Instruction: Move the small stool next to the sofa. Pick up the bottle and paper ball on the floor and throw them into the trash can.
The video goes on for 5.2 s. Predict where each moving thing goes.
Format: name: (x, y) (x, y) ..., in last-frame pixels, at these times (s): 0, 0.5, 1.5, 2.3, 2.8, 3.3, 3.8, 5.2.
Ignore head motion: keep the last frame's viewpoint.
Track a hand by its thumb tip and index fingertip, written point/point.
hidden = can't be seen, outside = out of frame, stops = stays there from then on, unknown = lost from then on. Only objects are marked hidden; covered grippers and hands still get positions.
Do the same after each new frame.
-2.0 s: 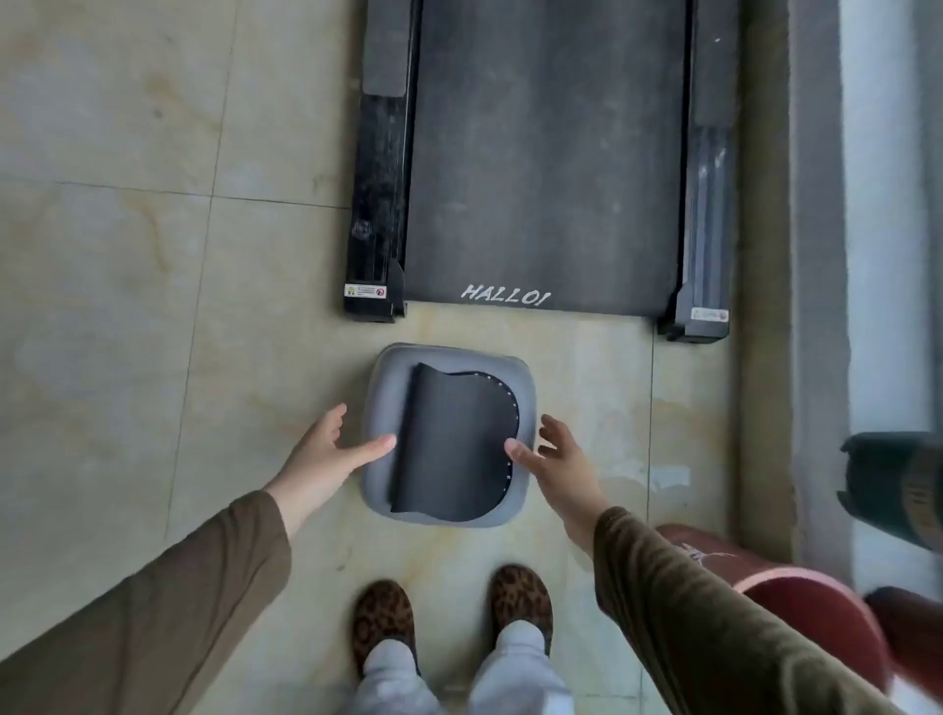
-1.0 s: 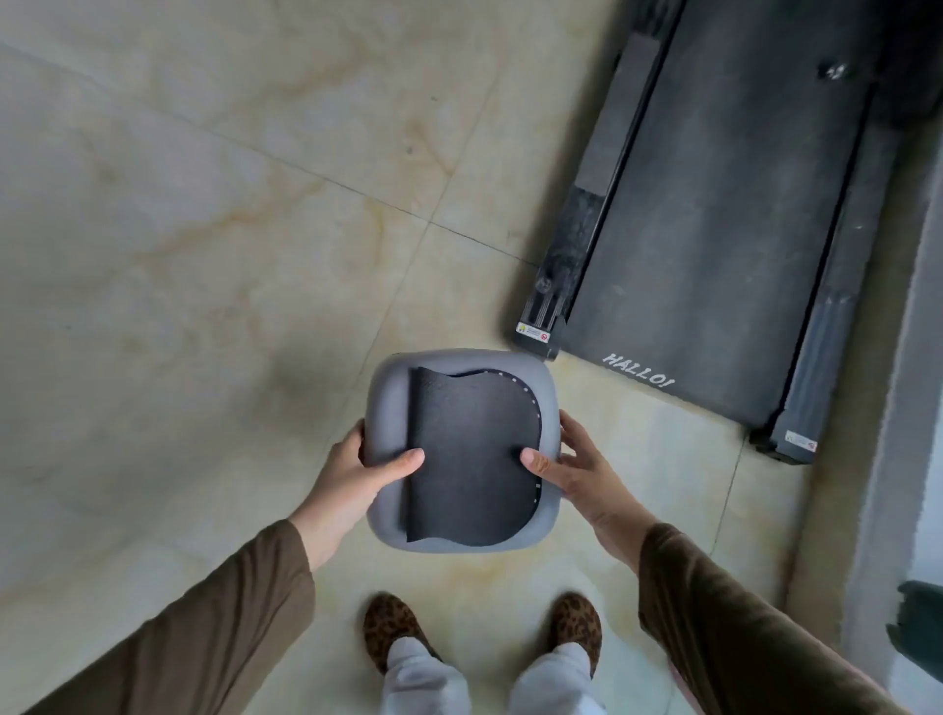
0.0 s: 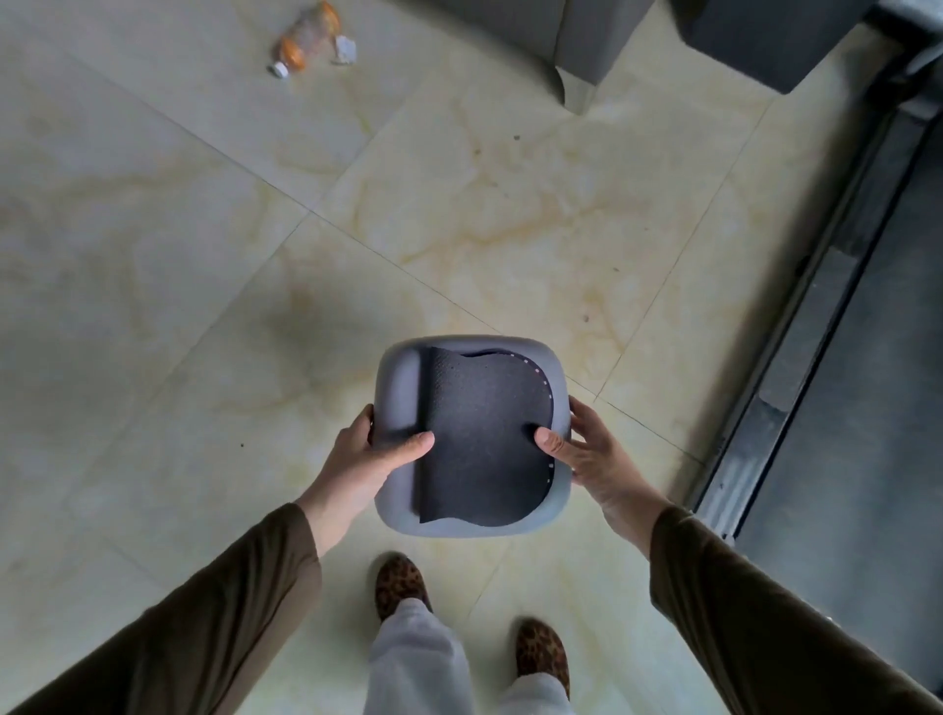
small grey plastic stool: (473, 436) (443, 248) (429, 49) (452, 73) (453, 80) (448, 84) (451, 92) (457, 98)
black Hello Kitty cushion: (483, 438) (452, 238) (436, 27) (458, 51) (459, 57) (453, 59) (455, 66) (447, 30)
left hand: (433, 439)/(417, 415) (405, 223)/(398, 223) (400, 4)/(395, 27) (429, 37)/(414, 56) (428, 50)/(414, 60) (424, 22)/(418, 46) (430, 35)/(416, 45) (316, 57)/(301, 52)
right hand: (533, 431)/(550, 391) (495, 222)/(516, 215) (465, 4)/(486, 27) (481, 39)/(495, 43) (481, 44)/(496, 47) (475, 62)/(496, 71) (474, 64)/(500, 82) (347, 48)/(351, 51)

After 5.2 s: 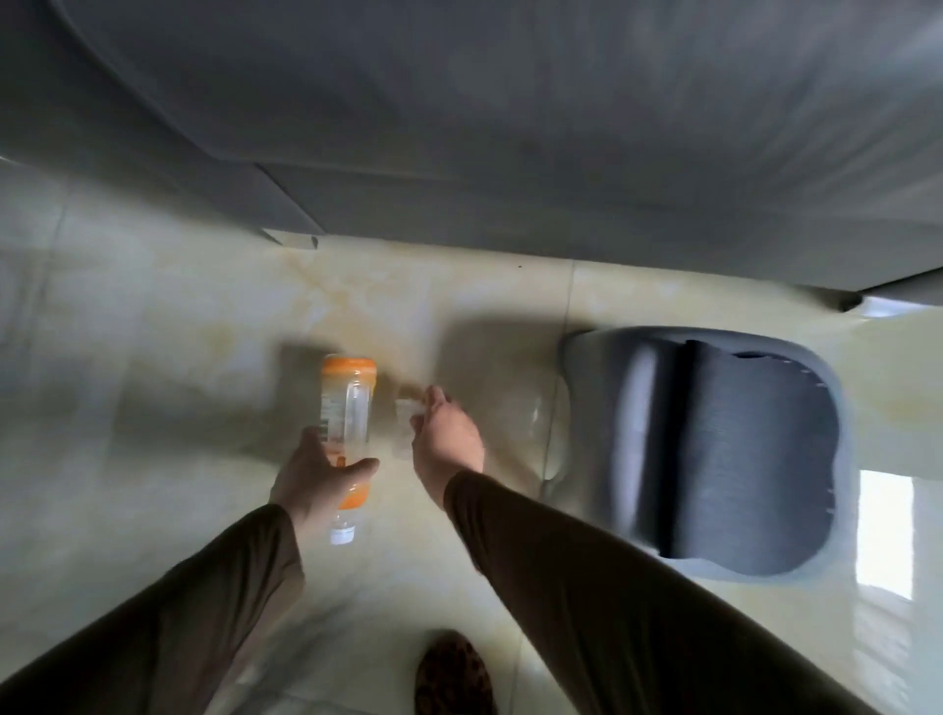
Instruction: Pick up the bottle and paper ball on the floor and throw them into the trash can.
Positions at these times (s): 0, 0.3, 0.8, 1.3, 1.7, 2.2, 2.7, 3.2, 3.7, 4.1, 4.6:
clear and orange plastic bottle: (346, 439) (434, 474) outside hidden hidden hidden hidden hidden hidden hidden outside
crumpled white paper ball: (410, 416) (603, 503) hidden hidden hidden hidden hidden hidden hidden hidden outside
left hand: (379, 464)/(337, 447) (476, 529)/(432, 474) outside unknown
right hand: (424, 416)/(422, 402) (607, 482)/(625, 516) unknown

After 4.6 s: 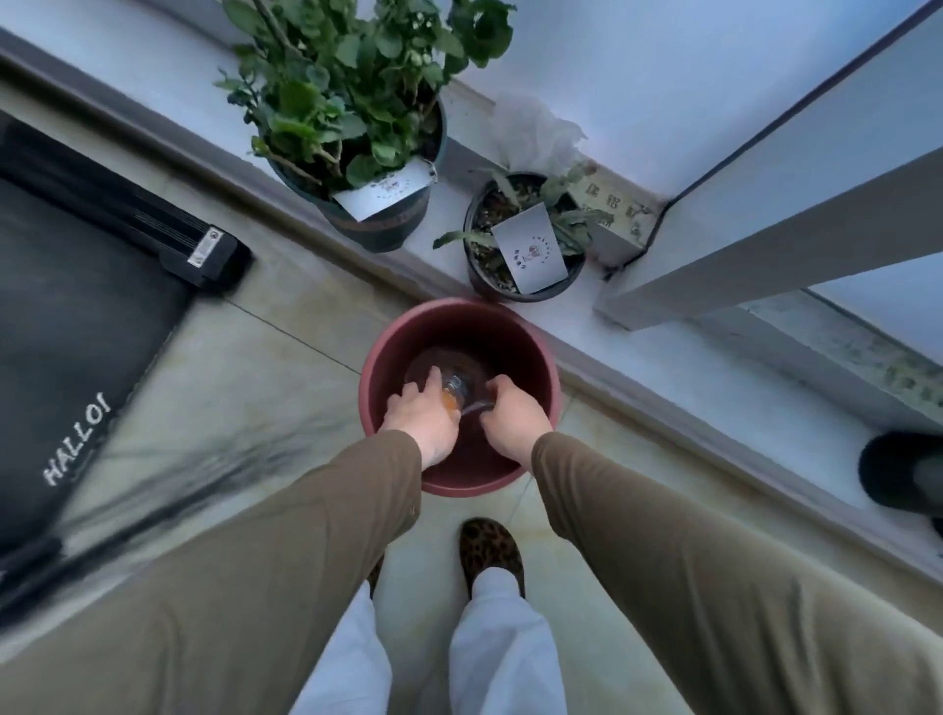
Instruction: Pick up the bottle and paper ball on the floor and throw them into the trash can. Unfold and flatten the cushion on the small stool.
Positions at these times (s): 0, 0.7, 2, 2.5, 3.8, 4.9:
clear and orange plastic bottle: (448, 395) (368, 407) hidden hidden hidden hidden
crumpled white paper ball: (477, 405) (427, 404) hidden hidden hidden hidden
left hand: (453, 405)/(430, 363) (248, 561)/(196, 509) outside outside unknown
right hand: (492, 411)/(491, 389) (380, 473)/(360, 452) outside outside outside outside

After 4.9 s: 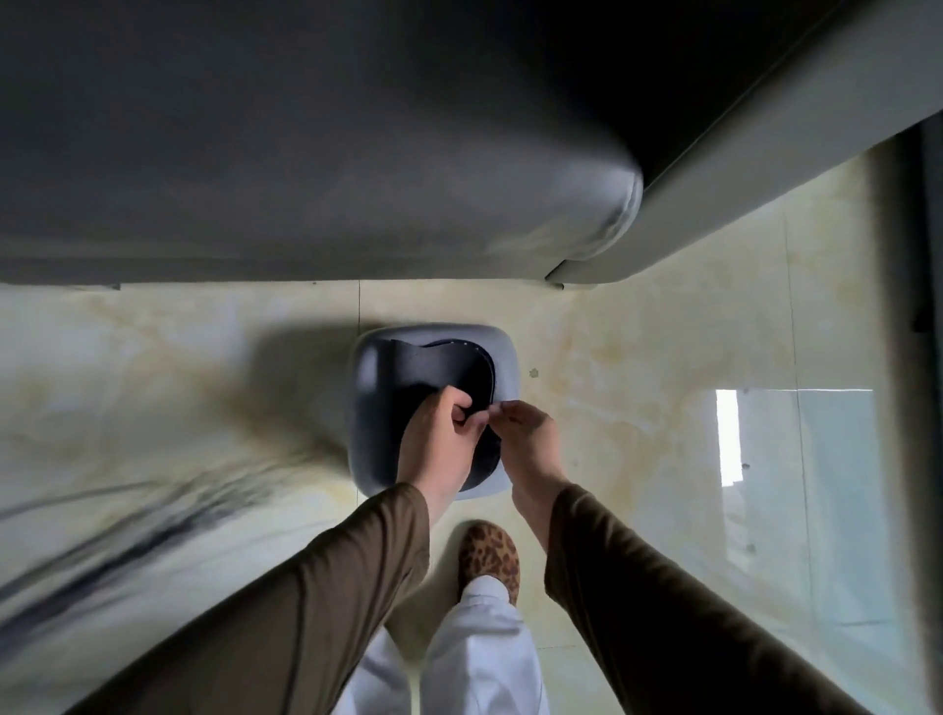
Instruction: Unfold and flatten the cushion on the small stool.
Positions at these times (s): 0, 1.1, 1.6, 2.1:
left hand: (482, 412)/(468, 409) (332, 413)/(331, 413) (417, 416)/(429, 362) (413, 417)/(404, 363)
right hand: (490, 416)/(484, 416) (552, 403)/(539, 405) (457, 409)/(451, 362) (458, 428)/(469, 376)

